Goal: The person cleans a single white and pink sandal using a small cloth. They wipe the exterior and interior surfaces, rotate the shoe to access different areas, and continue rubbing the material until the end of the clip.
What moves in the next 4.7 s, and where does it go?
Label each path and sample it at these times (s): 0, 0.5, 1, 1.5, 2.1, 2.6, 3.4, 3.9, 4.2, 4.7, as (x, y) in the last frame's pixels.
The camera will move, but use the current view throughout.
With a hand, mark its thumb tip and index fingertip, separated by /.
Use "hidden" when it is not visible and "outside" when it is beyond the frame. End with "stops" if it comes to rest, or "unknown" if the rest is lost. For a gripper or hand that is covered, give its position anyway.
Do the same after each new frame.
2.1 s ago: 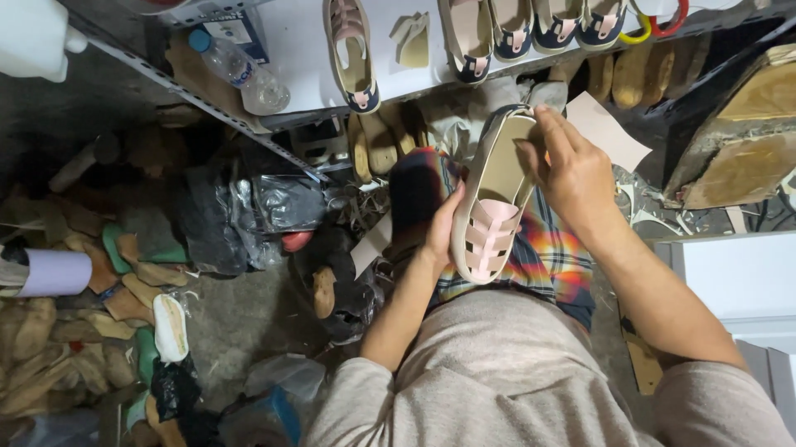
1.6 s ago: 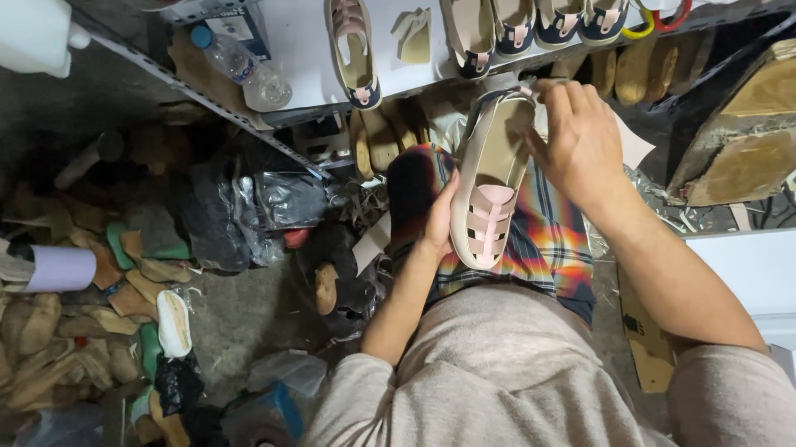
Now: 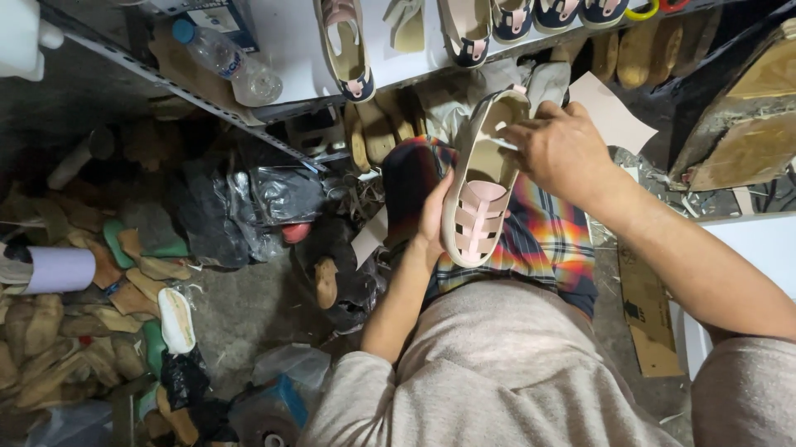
white and pink sandal: (484, 180) (485, 178) (492, 185) (498, 179) (495, 184) (486, 185) (497, 205) (503, 206) (498, 204) (497, 194)
left hand: (462, 168)/(491, 180) (460, 169)/(493, 180) (459, 174)/(509, 193) (469, 168)/(503, 177) (469, 172)/(502, 183) (456, 169)/(497, 189) (481, 179)/(496, 186) (492, 184)/(508, 195) (478, 182)/(493, 188) (481, 172)/(496, 171)
right hand: (512, 157)/(510, 147) (511, 139)/(514, 128) (500, 125)/(516, 128) (522, 132)/(515, 107) (517, 130)/(512, 109) (572, 187)/(543, 157) (541, 214)/(537, 212) (537, 219)/(534, 216) (524, 214)/(514, 209) (519, 195)/(508, 185)

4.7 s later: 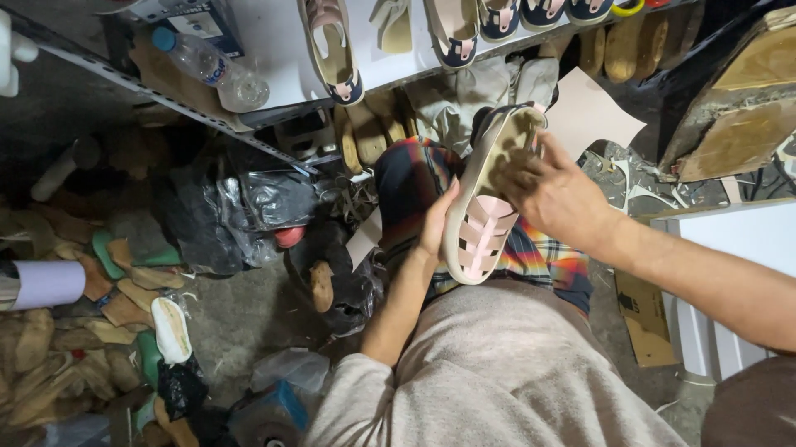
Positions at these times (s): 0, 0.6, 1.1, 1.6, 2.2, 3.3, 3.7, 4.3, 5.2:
white and pink sandal: (491, 195) (499, 191) (496, 195) (490, 212) (495, 217) (485, 202) (491, 203) (493, 190) (496, 196)
left hand: (475, 174)/(489, 171) (479, 175)/(493, 167) (474, 183)/(507, 188) (457, 156)/(469, 148) (458, 157)/(463, 143) (494, 126)/(512, 129) (513, 123)/(529, 127) (473, 127)/(491, 128) (466, 134)/(478, 129)
right hand: (513, 195)/(502, 186) (520, 160)/(530, 141) (513, 152)/(517, 138) (507, 180)/(502, 170) (483, 184)/(471, 153) (523, 211)/(509, 213) (527, 221)/(516, 217) (519, 155)/(539, 150) (504, 151)/(485, 132)

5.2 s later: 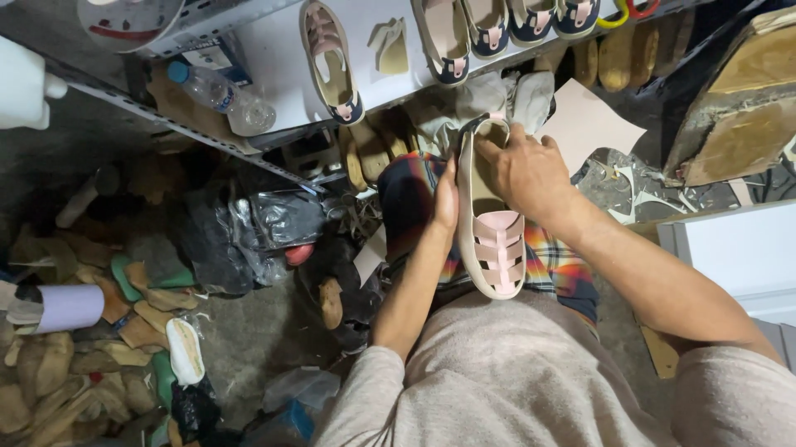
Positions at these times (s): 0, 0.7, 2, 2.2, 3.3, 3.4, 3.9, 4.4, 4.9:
white and pink sandal: (493, 206) (485, 195) (494, 171) (496, 168) (484, 136) (482, 137) (474, 132) (483, 132) (493, 136)
left hand: (460, 148)/(473, 143) (446, 136)/(457, 128) (460, 124)/(470, 110) (462, 114)/(474, 100) (402, 140)/(428, 118) (403, 140)/(424, 117) (393, 137)/(411, 111) (410, 139)/(423, 103) (413, 137)/(431, 106)
right hand: (496, 163)/(477, 145) (499, 167)/(490, 152) (526, 214)/(518, 216) (531, 211)/(502, 202) (574, 96)/(570, 91) (566, 100)/(559, 88) (544, 85)/(538, 81) (455, 109)/(464, 136) (469, 96)/(467, 114)

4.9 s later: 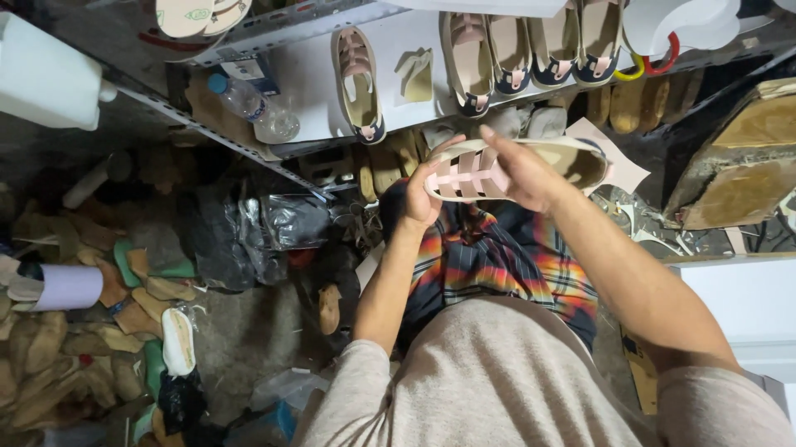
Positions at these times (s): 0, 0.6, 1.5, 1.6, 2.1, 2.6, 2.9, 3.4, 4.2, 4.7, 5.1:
white and pink sandal: (514, 168) (526, 177) (498, 152) (499, 155) (505, 161) (501, 160) (507, 164) (508, 161) (516, 164) (512, 159) (489, 158)
left hand: (438, 161)/(457, 133) (454, 167)/(475, 140) (430, 160)/(440, 138) (430, 163)/(442, 140) (432, 172)/(442, 145) (424, 170)/(435, 144) (429, 177)/(441, 150) (433, 179)/(438, 152) (445, 178)/(449, 149) (438, 163)/(452, 141) (416, 153)/(447, 148)
right hand: (496, 129)/(490, 143) (493, 130)/(488, 165) (521, 133)/(518, 123) (514, 167)/(508, 139) (506, 204)/(508, 152) (523, 206)/(506, 179) (519, 205)/(506, 191) (552, 179)/(545, 147) (504, 162)/(497, 156) (504, 159)/(496, 155) (486, 83)/(472, 34)

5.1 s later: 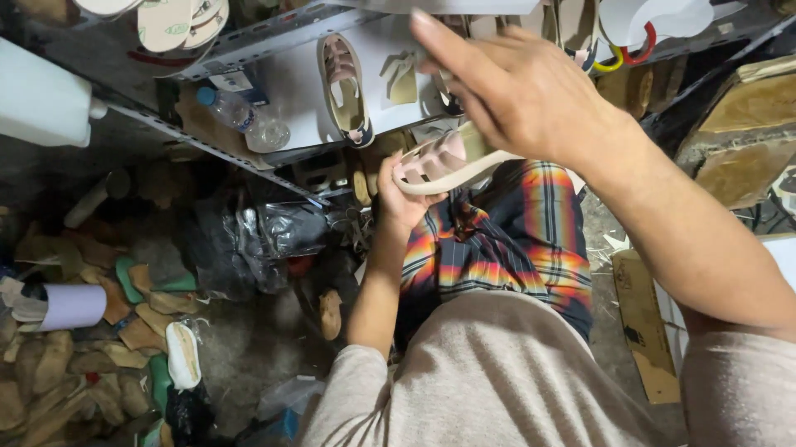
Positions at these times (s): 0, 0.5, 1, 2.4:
white and pink sandal: (473, 153) (477, 141) (487, 143) (483, 185)
left hand: (401, 152)/(432, 145) (387, 150)/(431, 149) (406, 157)/(434, 156) (440, 186)/(472, 189)
right hand: (454, 76)/(430, 28) (553, 129)/(550, 89) (566, 129)/(553, 115) (533, 122)/(515, 97)

